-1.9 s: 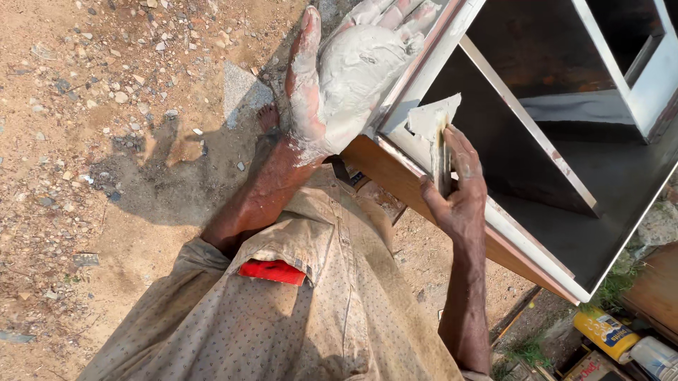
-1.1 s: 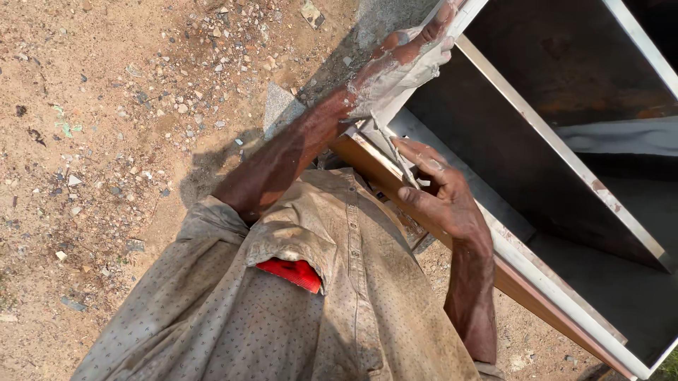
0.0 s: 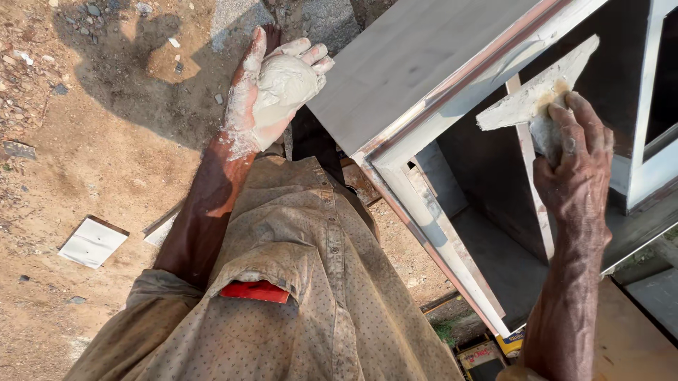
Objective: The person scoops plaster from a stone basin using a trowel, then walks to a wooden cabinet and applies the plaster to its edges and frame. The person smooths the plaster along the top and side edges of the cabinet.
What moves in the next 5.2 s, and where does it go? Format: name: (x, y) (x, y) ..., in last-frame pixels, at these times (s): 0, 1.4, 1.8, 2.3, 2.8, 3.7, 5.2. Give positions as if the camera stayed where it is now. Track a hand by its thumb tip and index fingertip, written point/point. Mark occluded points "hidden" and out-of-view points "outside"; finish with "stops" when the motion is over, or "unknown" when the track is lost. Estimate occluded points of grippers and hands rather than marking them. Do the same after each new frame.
wide plaster-coated putty scraper: (542, 97) (544, 60) (570, 60) (557, 62) (612, 72) (547, 59) (601, 67)
lump of grey-white plaster putty: (284, 88) (261, 74) (276, 76) (242, 67) (263, 66) (248, 63) (262, 74)
left hand: (253, 34)/(305, 42) (226, 22)/(286, 27) (239, 19)/(300, 29) (196, 13)/(259, 20) (225, 7)/(286, 20) (205, 13)/(269, 19) (217, 17)/(281, 24)
right hand: (538, 158)/(542, 110) (543, 118)/(555, 75) (589, 125)/(596, 82) (601, 112)/(585, 67) (610, 127)/(625, 87) (590, 116)/(575, 72) (618, 114)/(618, 69)

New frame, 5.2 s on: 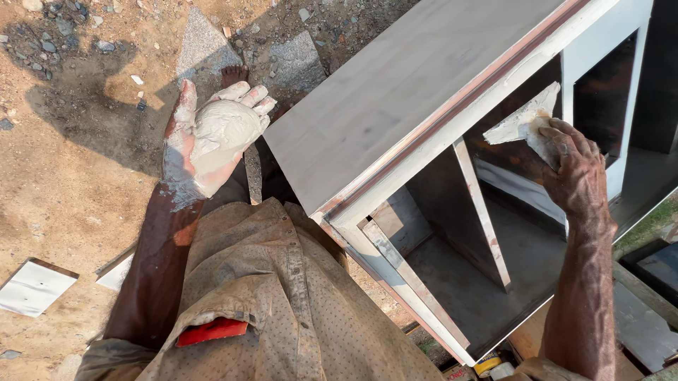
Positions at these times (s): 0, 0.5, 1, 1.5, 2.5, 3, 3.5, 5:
wide plaster-coated putty scraper: (530, 123) (525, 96) (525, 102) (558, 73) (583, 74) (565, 60) (564, 66) (627, 153)
lump of grey-white plaster putty: (225, 130) (216, 126) (225, 122) (223, 123) (230, 130) (221, 127) (227, 130) (297, 96)
left hand: (178, 81)/(244, 84) (170, 79)/(236, 81) (179, 75)/(245, 76) (178, 75)/(243, 78) (185, 83)/(249, 84) (175, 88)/(239, 86) (182, 85)/(247, 87) (267, 43)/(328, 36)
right hand: (547, 163)/(543, 126) (574, 138)/(557, 100) (570, 154)/(556, 115) (564, 125)/(571, 90) (611, 119)/(605, 87) (621, 105)/(599, 63) (617, 111)/(594, 75) (604, 203)/(625, 165)

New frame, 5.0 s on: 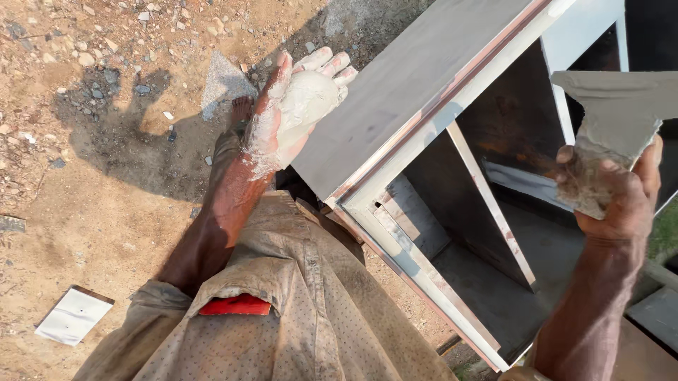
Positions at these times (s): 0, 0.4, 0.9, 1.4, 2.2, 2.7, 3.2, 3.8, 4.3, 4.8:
wide plaster-coated putty scraper: (614, 125) (364, 127) (379, 55) (495, 33) (389, 5) outside (457, 28) (325, 146) (361, 110) (470, 14)
lump of grey-white plaster putty: (307, 102) (316, 77) outside outside outside outside outside outside outside outside
left hand: (280, 57)/(330, 51) (286, 4)/(379, 56) outside outside outside outside outside outside outside/(553, 41) outside
right hand: (601, 174)/(615, 137) (322, 175)/(361, 137) (334, 98)/(370, 62) (469, 52)/(464, 47) outside/(377, 5) outside outside/(456, 20) (325, 107)/(323, 141) (377, 47)/(352, 99) outside/(459, 14)

